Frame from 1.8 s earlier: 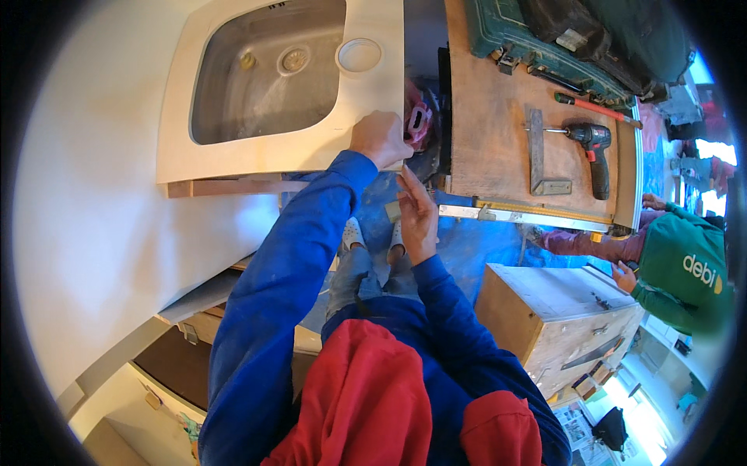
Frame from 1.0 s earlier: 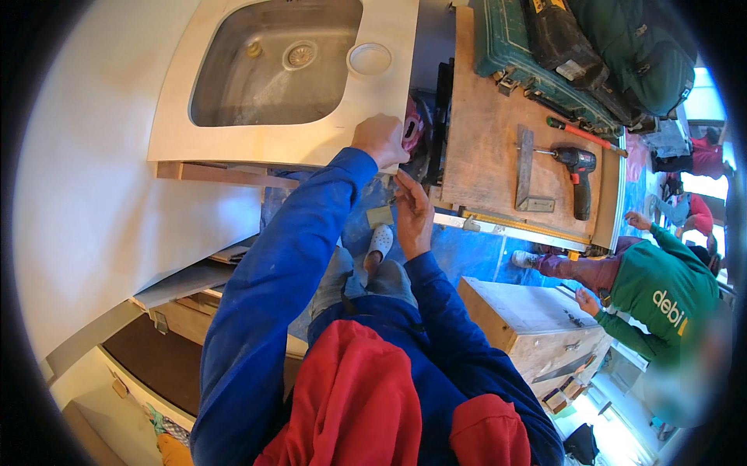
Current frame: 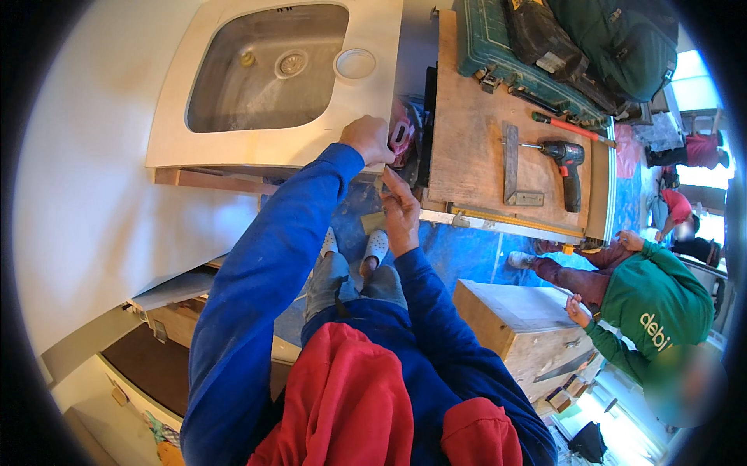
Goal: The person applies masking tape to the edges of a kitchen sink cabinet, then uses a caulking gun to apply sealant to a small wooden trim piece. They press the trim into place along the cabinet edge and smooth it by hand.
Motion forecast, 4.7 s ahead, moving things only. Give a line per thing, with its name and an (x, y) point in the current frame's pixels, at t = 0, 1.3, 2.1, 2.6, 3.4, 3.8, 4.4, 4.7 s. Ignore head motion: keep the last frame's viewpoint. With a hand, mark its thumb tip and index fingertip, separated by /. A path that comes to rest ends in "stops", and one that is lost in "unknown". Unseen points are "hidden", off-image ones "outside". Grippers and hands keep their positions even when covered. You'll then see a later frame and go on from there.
small white wooden trim block: (383, 168) (380, 162) (367, 171) (359, 172) (363, 169) (363, 169) (368, 169) (380, 171)
left hand: (387, 156)/(372, 155) (382, 141)/(366, 151) (365, 169)/(359, 158) (358, 168)/(356, 158) (360, 166)/(360, 155) (360, 163)/(359, 156) (369, 144)/(364, 153) (358, 143)/(355, 156)
right hand: (386, 197)/(386, 172) (380, 198)/(380, 170) (367, 207)/(371, 175) (366, 193)/(364, 180) (363, 198)/(369, 175) (358, 201)/(364, 175) (370, 172)/(373, 164) (384, 167)/(381, 167)

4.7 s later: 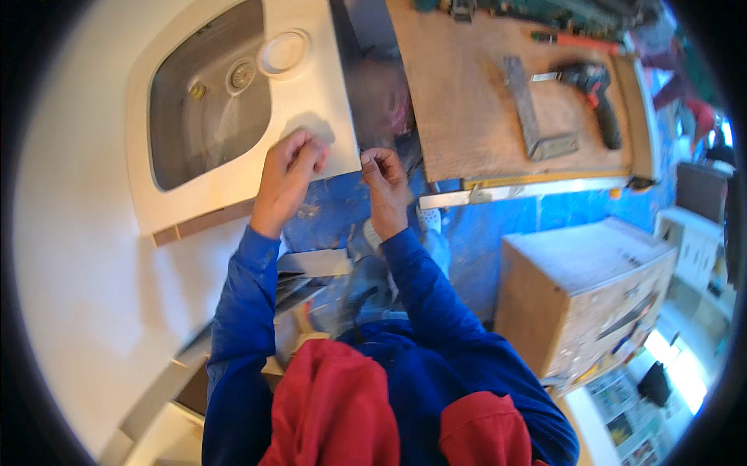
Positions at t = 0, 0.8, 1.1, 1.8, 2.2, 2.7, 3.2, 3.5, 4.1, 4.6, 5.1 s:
small white wooden trim block: (363, 163) (353, 159) (348, 165) (346, 166) (348, 160) (350, 160) (350, 163) (349, 162) (349, 160) (353, 160) (355, 166)
left hand: (317, 145)/(321, 161) (428, 326)/(441, 320) (441, 323)/(454, 319) (447, 321)/(459, 319) (454, 318)/(460, 318) (448, 318)/(453, 319) (441, 317)/(447, 321) (442, 316)/(449, 321) (454, 309)/(456, 314) (375, 213)/(374, 218) (354, 171)/(348, 178)
right hand: (365, 157)/(364, 156) (368, 173)/(350, 150) (365, 175)/(343, 154) (367, 178)/(340, 159) (371, 175)/(346, 149) (376, 180)/(353, 152) (372, 179)/(353, 158) (372, 179)/(353, 158) (373, 177)/(354, 154) (379, 158)/(355, 146) (385, 156)/(357, 145)

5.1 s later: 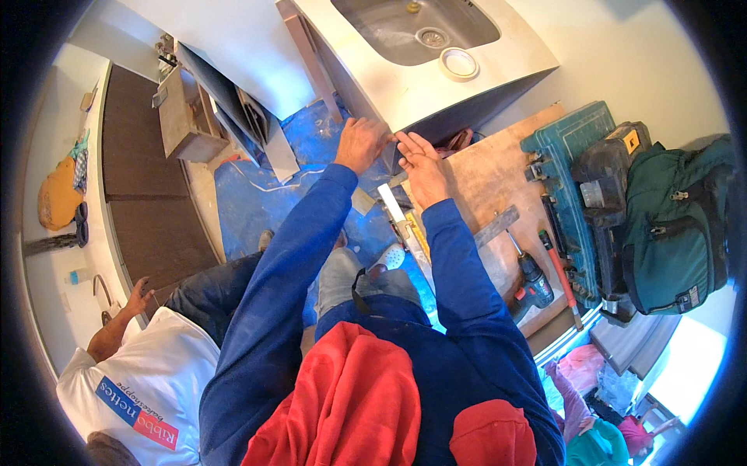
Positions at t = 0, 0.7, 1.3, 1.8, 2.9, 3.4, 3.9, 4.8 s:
small white wooden trim block: (393, 136) (397, 138) (401, 139) (400, 140) (414, 146) (414, 148) (412, 140) (397, 142)
left hand: (389, 137)/(382, 135) (381, 143)/(381, 145) (395, 141)/(398, 140) (397, 139)/(398, 142) (406, 134)/(403, 141) (406, 133)/(403, 140) (404, 130)/(404, 140) (383, 133)/(403, 139)
right hand: (408, 154)/(409, 134) (409, 154)/(410, 134) (409, 148)/(407, 135) (401, 147)/(404, 132) (418, 151)/(418, 137) (415, 157)/(420, 146) (417, 138)/(417, 133) (414, 137)/(414, 132)

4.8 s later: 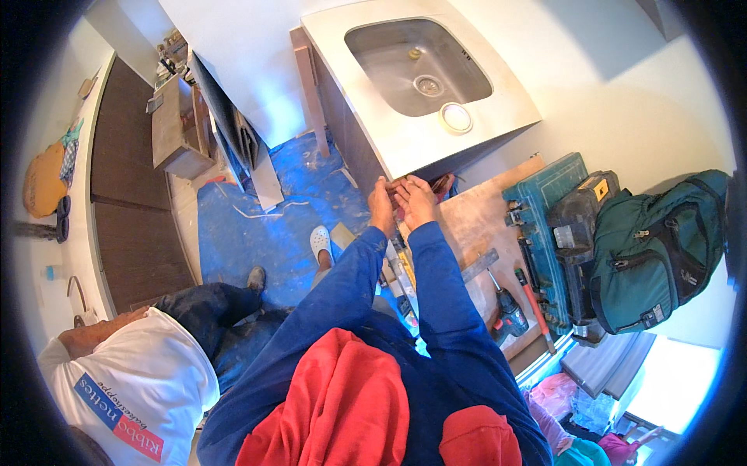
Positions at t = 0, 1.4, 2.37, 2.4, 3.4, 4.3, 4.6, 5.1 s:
small white wooden trim block: (392, 185) (392, 184) (410, 204) (410, 206) (417, 272) (422, 211) (332, 156) (360, 183)
left hand: (380, 176)/(397, 183) (379, 176)/(392, 181) (395, 202)/(400, 199) (396, 205)/(400, 201) (407, 262)/(414, 266) (333, 208)/(330, 215) (319, 153)/(334, 165) (359, 162)/(372, 185)
right hand: (408, 182)/(407, 176) (401, 177)/(400, 176) (416, 207)/(415, 197) (416, 209)/(415, 199) (412, 286)/(425, 260) (409, 220)/(426, 202) (324, 172)/(346, 152) (347, 192)/(376, 186)

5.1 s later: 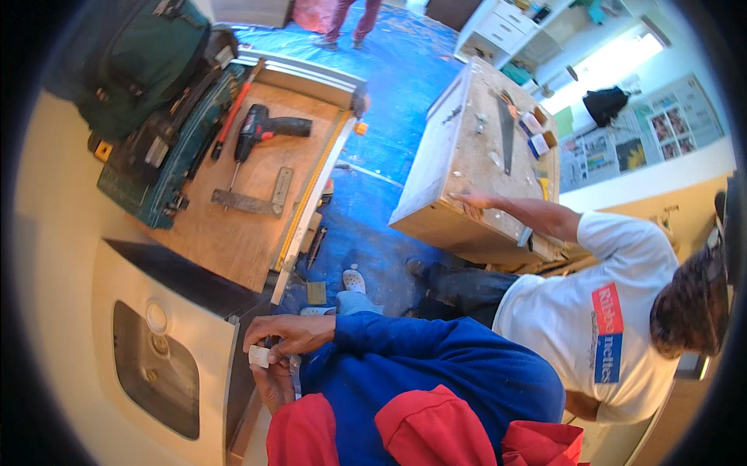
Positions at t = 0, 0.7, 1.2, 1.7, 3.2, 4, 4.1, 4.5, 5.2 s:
small white wooden trim block: (259, 356) (277, 310) (317, 344) (316, 357) (301, 332) (324, 302) (331, 291) (320, 206) (251, 208)
caulking gun with sealant cartridge: (535, 242) (535, 242) (535, 242) (535, 242) (538, 227) (548, 235) (557, 238) (465, 257) (377, 293)
left hand: (249, 370)/(253, 341) (269, 322)/(279, 293) (315, 349)/(321, 338) (311, 354)/(316, 356) (295, 331)/(300, 330) (320, 297)/(323, 297) (327, 288)/(331, 287) (312, 209)/(324, 198) (240, 213)/(254, 198)
right hand: (272, 366)/(249, 348) (329, 329)/(328, 313) (345, 341)/(348, 329) (346, 353)/(353, 337) (516, 225)/(526, 232) (528, 244)/(540, 244) (536, 249)/(545, 250) (470, 314)/(461, 318) (423, 362)/(412, 365)

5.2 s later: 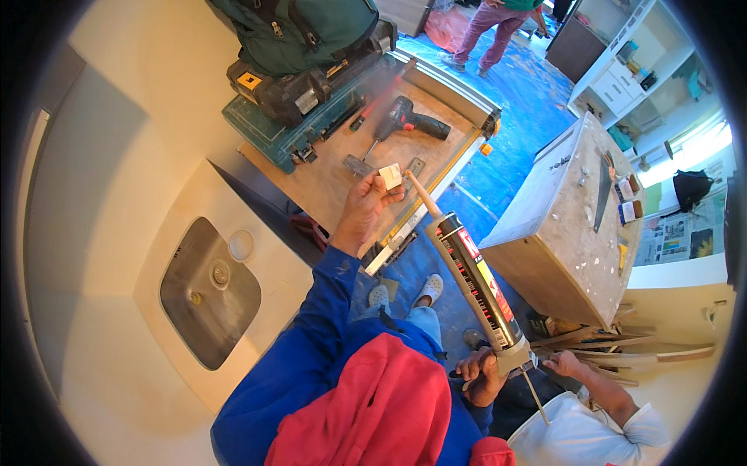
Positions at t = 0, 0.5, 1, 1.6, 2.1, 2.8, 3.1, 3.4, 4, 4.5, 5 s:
small white wooden trim block: (390, 177) (379, 188) (400, 183) (403, 182) (411, 191) (406, 204) (393, 228) (384, 235) (377, 214) (420, 199) (450, 206)
caulking gun with sealant cartridge: (479, 285) (477, 280) (476, 287) (471, 287) (485, 294) (481, 298) (474, 308) (472, 308) (492, 301) (493, 295) (494, 293)
left hand: (380, 177)/(394, 170) (375, 187)/(384, 185) (392, 184)/(402, 180) (399, 185)/(405, 179) (400, 193)/(417, 182) (400, 210)/(410, 202) (386, 232)/(402, 223) (375, 238)/(394, 227) (367, 215)/(380, 211) (410, 195)/(423, 194) (437, 199)/(450, 195)
right hand: (495, 360)/(481, 364) (482, 360)/(478, 343) (488, 359)/(477, 363) (476, 361)/(469, 358) (503, 365)/(492, 362) (509, 367)/(497, 365) (509, 374)/(498, 369) (510, 376)/(497, 371) (519, 375)/(506, 373) (505, 375)/(487, 360) (482, 357)/(479, 352)

